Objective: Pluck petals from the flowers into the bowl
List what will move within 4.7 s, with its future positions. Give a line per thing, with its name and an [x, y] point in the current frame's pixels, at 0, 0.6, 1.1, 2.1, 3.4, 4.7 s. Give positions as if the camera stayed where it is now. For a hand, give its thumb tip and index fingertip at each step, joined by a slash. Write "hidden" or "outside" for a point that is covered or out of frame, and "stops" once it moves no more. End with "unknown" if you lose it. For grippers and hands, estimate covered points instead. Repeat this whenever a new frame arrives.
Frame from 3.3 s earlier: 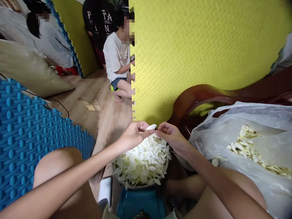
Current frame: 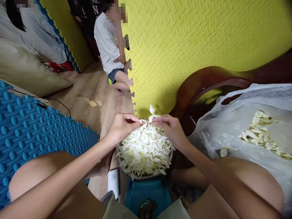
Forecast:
white flower: [151, 117] [163, 111] [151, 121] [155, 123] [161, 122] [149, 114]
left hand: [147, 123]/[143, 123] [134, 107]/[128, 112] [147, 125]/[143, 125] [156, 123]/[155, 126] [163, 125]/[162, 123] [152, 113]/[149, 116]
right hand: [158, 121]/[152, 121] [167, 112]/[166, 115] [151, 125]/[155, 128] [158, 126]/[162, 120] [163, 122]/[178, 123] [154, 120]/[156, 125]

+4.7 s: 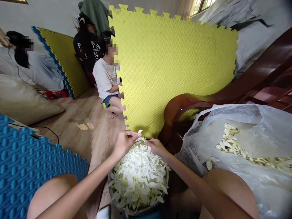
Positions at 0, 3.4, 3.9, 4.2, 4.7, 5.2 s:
white flower: hidden [140, 147] [136, 149] [129, 147] [130, 150] [132, 158]
left hand: [142, 134]/[140, 138] [144, 145]/[144, 138] [137, 148]/[141, 147] [130, 154]/[130, 145] [123, 157]/[125, 147] [131, 153]/[130, 156]
right hand: [145, 140]/[147, 145] [135, 168]/[136, 171] [134, 155]/[132, 151] [129, 157]/[126, 145] [136, 150]/[133, 148] [141, 160]/[132, 157]

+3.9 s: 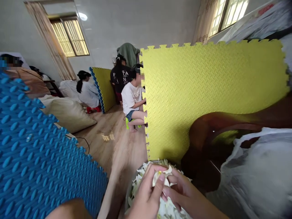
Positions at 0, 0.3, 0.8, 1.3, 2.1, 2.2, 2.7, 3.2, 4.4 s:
white flower: [163, 177] [155, 172] [157, 176] [159, 188] [160, 187] [157, 191] [165, 196] [164, 197] [169, 176]
left hand: [165, 176]/[167, 175] [156, 183]/[156, 170] [150, 184]/[152, 172] [157, 181]/[156, 184] [152, 187]/[152, 185] [151, 189]/[151, 189] [156, 204]/outside [158, 218]/outside [173, 187]/[171, 195]
right hand: [161, 184]/[157, 178] [155, 186]/[151, 168] [165, 180]/[160, 174] [172, 195]/[161, 189] [167, 194]/[163, 177] [164, 199]/[161, 190] [164, 199]/[172, 218] [163, 191]/[174, 213] [175, 178]/[175, 185]

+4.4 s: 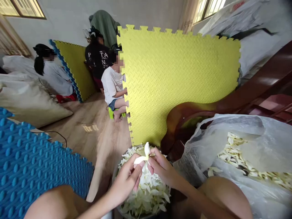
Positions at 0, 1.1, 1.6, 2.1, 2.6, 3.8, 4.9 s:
white flower: [145, 157] [146, 163] [152, 173] [139, 161] [140, 163] [134, 153] [132, 167]
left hand: [147, 164]/[145, 170] [150, 163]/[148, 174] [150, 180]/[152, 186] [139, 159]/[143, 164] [141, 164]/[141, 172] [137, 149]/[133, 154] [131, 166]/[136, 159]
right hand: [149, 158]/[149, 163] [153, 163]/[154, 171] [147, 157]/[154, 167] [147, 158]/[142, 164] [145, 164]/[142, 165] [156, 161]/[157, 166] [144, 171]/[154, 163]

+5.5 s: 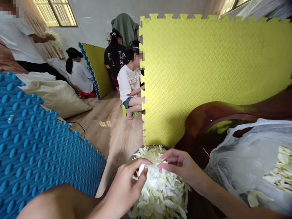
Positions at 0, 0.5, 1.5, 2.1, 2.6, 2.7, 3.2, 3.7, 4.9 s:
white flower: [142, 170] [151, 176] [153, 184] [153, 209] [152, 204] [151, 204] [152, 204] [151, 206] hidden
white flower: hidden hidden hidden [171, 172] [165, 166] [165, 165] [165, 163] [163, 175] hidden
left hand: [146, 170]/[153, 168] [161, 177]/[157, 162] [162, 193]/[164, 186] [166, 184]/[163, 190] [167, 177]/[166, 175] [167, 177]/[166, 174] [168, 174]/[162, 183] [167, 177]/[158, 186] [147, 141]/[147, 147]
right hand: [162, 167]/[164, 163] [161, 164]/[169, 156] [164, 169]/[172, 167] [173, 156]/[167, 158] [169, 172]/[174, 163] [168, 173]/[175, 166] [171, 164]/[174, 163] [169, 182]/[164, 175] [169, 150]/[170, 158]

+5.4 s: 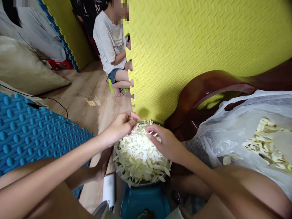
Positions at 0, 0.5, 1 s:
right hand: [150, 134]/[147, 134] [158, 144]/[160, 151] [147, 170]/[147, 161]

